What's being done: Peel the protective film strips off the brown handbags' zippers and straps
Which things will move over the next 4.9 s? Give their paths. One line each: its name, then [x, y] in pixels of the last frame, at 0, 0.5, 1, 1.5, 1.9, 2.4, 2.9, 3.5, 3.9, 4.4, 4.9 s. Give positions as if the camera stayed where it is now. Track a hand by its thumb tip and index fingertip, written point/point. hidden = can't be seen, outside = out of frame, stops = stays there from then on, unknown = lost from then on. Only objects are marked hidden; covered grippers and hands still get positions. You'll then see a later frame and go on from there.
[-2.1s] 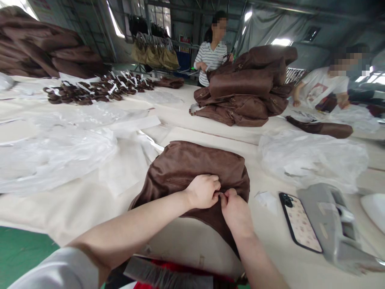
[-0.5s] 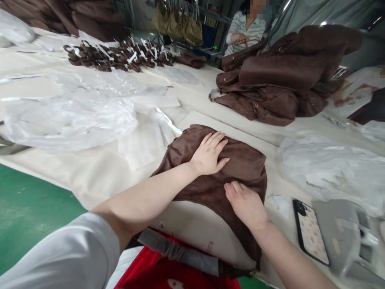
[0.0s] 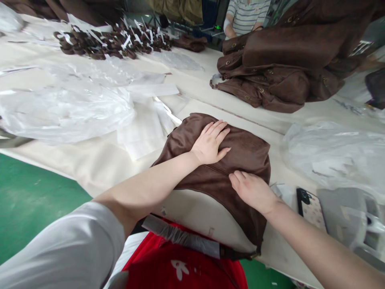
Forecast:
brown leather handbag: [218, 165] [214, 148] [228, 143] [228, 138] [233, 139] [233, 140] [234, 139] [237, 140] [237, 140] [246, 144] [246, 144]
white protective sleeve strip: hidden hidden hidden hidden hidden hidden hidden hidden hidden [329, 147] [195, 214]
left hand: [231, 150]/[232, 131] [232, 136]/[231, 118] [203, 149]/[208, 137] [190, 159]/[198, 140] [198, 148]/[201, 137] [199, 149]/[200, 138] [199, 150]/[201, 138] [201, 150]/[202, 139] [201, 150]/[202, 139] [219, 170]/[231, 145] [196, 223]/[195, 220]
right hand: [235, 180]/[234, 184] [230, 203]/[228, 176] [237, 179]/[234, 165] [253, 173]/[249, 163] [320, 168]/[314, 163] [307, 170]/[299, 171] [313, 169]/[306, 170] [297, 167]/[300, 164] [291, 167]/[294, 164] [319, 171]/[295, 167] unknown

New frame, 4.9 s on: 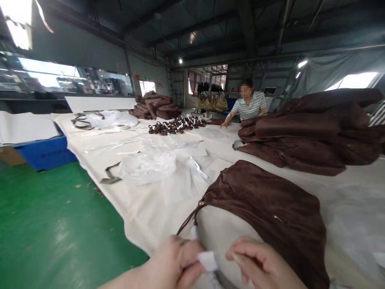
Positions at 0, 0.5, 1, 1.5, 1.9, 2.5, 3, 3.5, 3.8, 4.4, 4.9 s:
brown leather handbag: [265, 205] [257, 198] [260, 203] [257, 202] [256, 202] [257, 202] [256, 202] [259, 204] [258, 204] [258, 201] [260, 201]
white protective sleeve strip: [208, 261] [136, 265] [156, 263] [155, 264] [157, 255] [160, 258] [163, 254] [158, 269] [158, 250] [158, 229] [174, 264]
left hand: [207, 269]/[207, 271] [160, 235]/[161, 243] [184, 231]/[177, 239] [187, 229]/[183, 235] [181, 231]/[174, 237] [181, 234]/[175, 240] [184, 226]/[178, 246] [186, 222]/[172, 238] [191, 215]/[178, 225] [195, 207]/[187, 215] [190, 227]/[180, 233]

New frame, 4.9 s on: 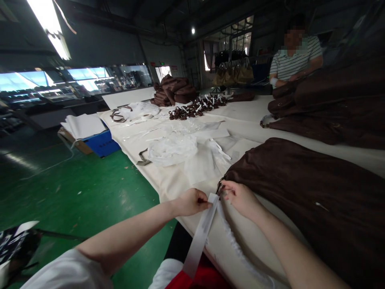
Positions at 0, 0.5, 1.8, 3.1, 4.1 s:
white protective sleeve strip: [201, 234] [199, 218] [205, 209] [202, 204] [225, 180]
left hand: [214, 205]/[205, 209] [217, 193]/[209, 198] [223, 188]/[218, 192] [224, 177]/[223, 184] [227, 194]/[227, 190]
right hand: [228, 192]/[220, 183] [234, 192]/[225, 177] [230, 186]/[225, 183] [231, 184]/[228, 183] [228, 181]/[230, 187]

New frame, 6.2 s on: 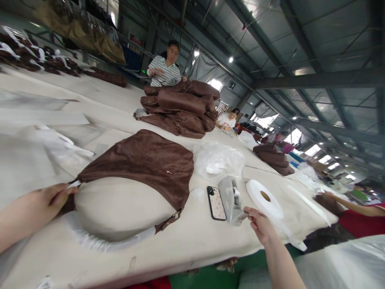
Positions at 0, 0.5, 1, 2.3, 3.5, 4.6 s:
white protective sleeve strip: hidden hidden [12, 273] [6, 265] hidden outside
small piece of clear tape: [244, 210] [245, 221] [162, 175] [78, 191] [78, 206] hidden
right hand: [247, 209]/[246, 210] [248, 225]/[249, 227] [166, 177]/[168, 177] [78, 195]/[78, 198] [80, 209]/[86, 211] [56, 209]/[62, 218]

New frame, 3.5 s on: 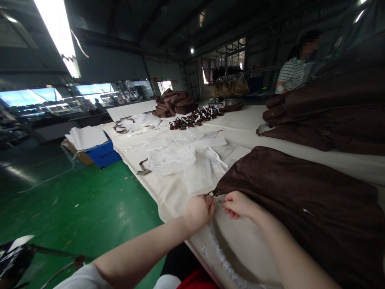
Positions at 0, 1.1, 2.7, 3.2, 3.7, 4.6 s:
brown leather handbag: [286, 193] [280, 192] hidden [317, 159] [318, 206] [273, 187]
white protective sleeve strip: hidden [190, 237] hidden [238, 219] [287, 282] [251, 246]
right hand: [221, 205]/[224, 208] [212, 198]/[214, 206] [354, 244]/[360, 272] outside outside outside

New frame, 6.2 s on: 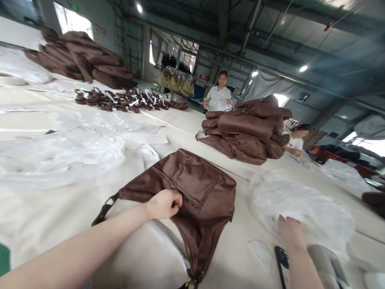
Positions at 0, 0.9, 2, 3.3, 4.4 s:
white protective sleeve strip: hidden [155, 212] hidden [145, 220] [147, 251]
left hand: [175, 208]/[179, 210] [176, 200]/[171, 205] unknown
right hand: [282, 215]/[281, 220] [180, 197]/[182, 191] [192, 209]/[189, 211] [204, 205]/[205, 204] [194, 208]/[193, 217]

